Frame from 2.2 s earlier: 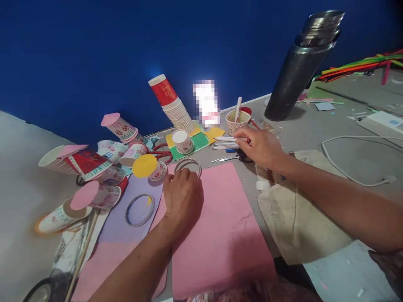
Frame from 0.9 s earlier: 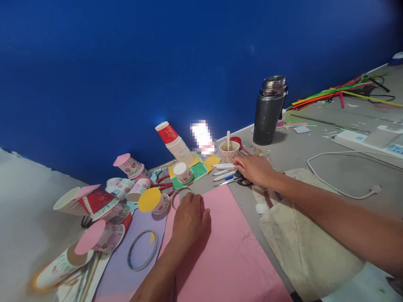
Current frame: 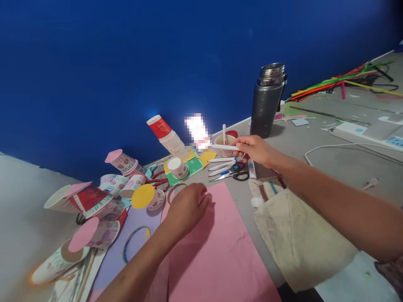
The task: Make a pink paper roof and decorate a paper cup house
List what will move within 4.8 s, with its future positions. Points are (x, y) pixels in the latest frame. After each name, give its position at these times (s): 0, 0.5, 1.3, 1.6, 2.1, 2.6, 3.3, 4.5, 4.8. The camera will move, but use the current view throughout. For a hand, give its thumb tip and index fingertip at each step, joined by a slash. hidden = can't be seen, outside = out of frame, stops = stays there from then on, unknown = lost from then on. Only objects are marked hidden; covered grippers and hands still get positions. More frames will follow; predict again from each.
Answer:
pink paper sheet: (217, 247) (217, 247) (217, 247) (217, 247) (217, 247) (217, 247) (217, 247) (222, 270) (226, 268)
black-handled scissors: (232, 174) (232, 174) (232, 174) (232, 174) (232, 174) (232, 174) (232, 174) (223, 170) (221, 164)
white marker with teal cap: (220, 171) (217, 171) (212, 170) (209, 170) (202, 172) (203, 173) (206, 168) (203, 170) (203, 170)
white marker with dark tip: (225, 148) (228, 144) (218, 161) stops
left hand: (205, 195)/(206, 199) (233, 171)/(235, 171) (205, 179)/(199, 177) (202, 179)/(198, 182) (196, 176)/(191, 174) (194, 173)/(192, 179) (197, 172)/(193, 177) (203, 229)/(192, 212) (198, 223)/(194, 217)
right hand: (234, 145)/(227, 148) (236, 142)/(228, 146) (229, 159)/(224, 166) (227, 161)/(221, 162) (222, 172)/(219, 177) (222, 169)/(218, 173) (233, 164)/(235, 167) (221, 179)/(226, 177) (219, 172)/(230, 175)

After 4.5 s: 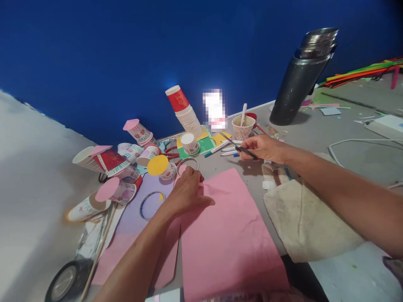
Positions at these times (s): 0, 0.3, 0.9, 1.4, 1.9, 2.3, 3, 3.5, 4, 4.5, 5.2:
pink paper sheet: (227, 235) (231, 234) (231, 232) (217, 221) (204, 221) (206, 218) (207, 212) (204, 210) (204, 210) (202, 211) (204, 214)
black-handled scissors: (240, 148) (239, 142) (240, 148) (239, 158) (237, 172) (237, 177) stops
left hand: (212, 201)/(203, 185) (208, 195)/(204, 189) (206, 198)/(201, 195) (192, 184)/(177, 198) (177, 180)/(176, 191) (179, 180)/(174, 192) (179, 180)/(179, 192) (180, 180)/(180, 190) (180, 180)/(179, 191) (180, 181)/(178, 192) (180, 181)/(182, 193)
right hand: (236, 157)/(240, 157) (236, 151)/(246, 155) (239, 151)/(234, 163) (228, 164)/(238, 175) (235, 180)/(246, 186) (235, 183)/(245, 191) (233, 184)/(247, 194) (233, 188)/(247, 193) (234, 189)/(248, 192) (235, 186)/(246, 193) (236, 188)/(250, 191)

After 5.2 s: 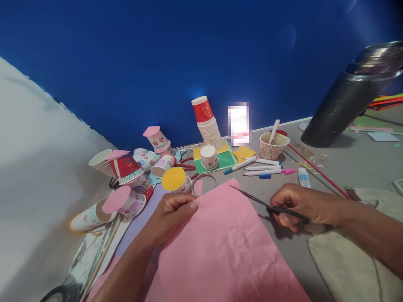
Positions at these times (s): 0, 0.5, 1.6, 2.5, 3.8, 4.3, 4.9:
pink paper sheet: (224, 248) (226, 251) (229, 260) (238, 269) (261, 278) (212, 253) (214, 242)
black-handled scissors: (269, 207) (272, 206) hidden (285, 210) (289, 199) (281, 198) (277, 200)
left hand: (201, 203)/(200, 217) (203, 205)/(201, 219) (208, 211)/(208, 223) (215, 227)/(221, 218) (192, 235)/(190, 231) (189, 198)/(184, 187) (194, 198)/(185, 193)

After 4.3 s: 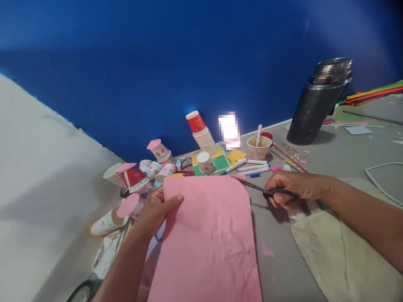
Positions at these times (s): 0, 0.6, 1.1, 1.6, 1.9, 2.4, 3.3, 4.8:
pink paper sheet: (208, 242) (210, 233) (211, 233) (211, 232) (211, 232) (208, 233) (207, 238) (209, 244)
black-handled scissors: (266, 192) (261, 194) (261, 196) (261, 196) (261, 196) (261, 198) hidden (269, 202)
left hand: (186, 197)/(184, 190) (191, 198)/(185, 195) (191, 198)/(185, 196) (191, 199)/(184, 198) (190, 199)/(184, 198) (190, 199)/(184, 198) (191, 202)/(185, 199) (196, 205)/(189, 201)

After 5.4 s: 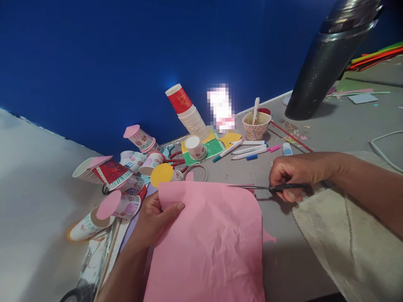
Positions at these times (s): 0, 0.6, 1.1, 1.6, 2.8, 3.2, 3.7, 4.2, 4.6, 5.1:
pink paper sheet: (208, 245) (208, 247) (220, 250) (204, 250) (194, 240) (192, 238) (188, 238) (187, 235) (186, 233) (187, 230)
black-handled scissors: (270, 189) (271, 189) (272, 183) (271, 183) (274, 187) (274, 189) (275, 189) (272, 191) (270, 193) (263, 194)
left hand: (187, 202)/(181, 196) (188, 203)/(183, 197) (187, 217)/(190, 190) (180, 216)/(175, 188) (178, 206)/(173, 179) (176, 207)/(174, 176) (179, 198)/(178, 172) outside/(271, 267) (214, 239)/(247, 249) (215, 226)/(253, 224)
right hand: (287, 210)/(289, 202) (285, 209)/(290, 201) (283, 203)/(292, 194) (285, 204)/(295, 195) (285, 206)/(296, 197) (287, 207)/(297, 198) (288, 209)/(297, 198) unknown

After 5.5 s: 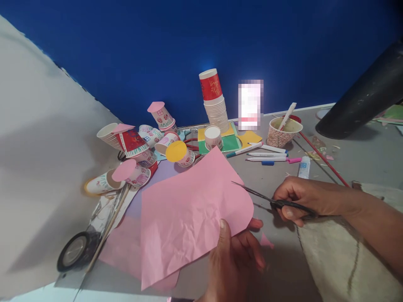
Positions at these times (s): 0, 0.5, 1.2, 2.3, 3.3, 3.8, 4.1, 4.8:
pink paper sheet: (193, 214) (194, 214) (194, 214) (196, 212) (195, 215) (195, 218) (197, 216) (200, 217)
black-handled scissors: (272, 200) (272, 200) (272, 200) (273, 200) (276, 204) (277, 207) (278, 209) (279, 211)
left hand: (222, 218)/(257, 228) (222, 218)/(259, 229) (224, 218)/(261, 231) (226, 218)/(264, 235) (225, 225)/(265, 245) (226, 229)/(265, 253) (226, 230)/(267, 261) (229, 235)/(267, 269)
right hand: (279, 217)/(292, 225) (278, 217)/(294, 224) (279, 216)/(292, 225) (278, 217)/(295, 223) (283, 224)/(302, 226) (284, 227)/(303, 227) (285, 229)/(305, 227) (292, 235)/(306, 229)

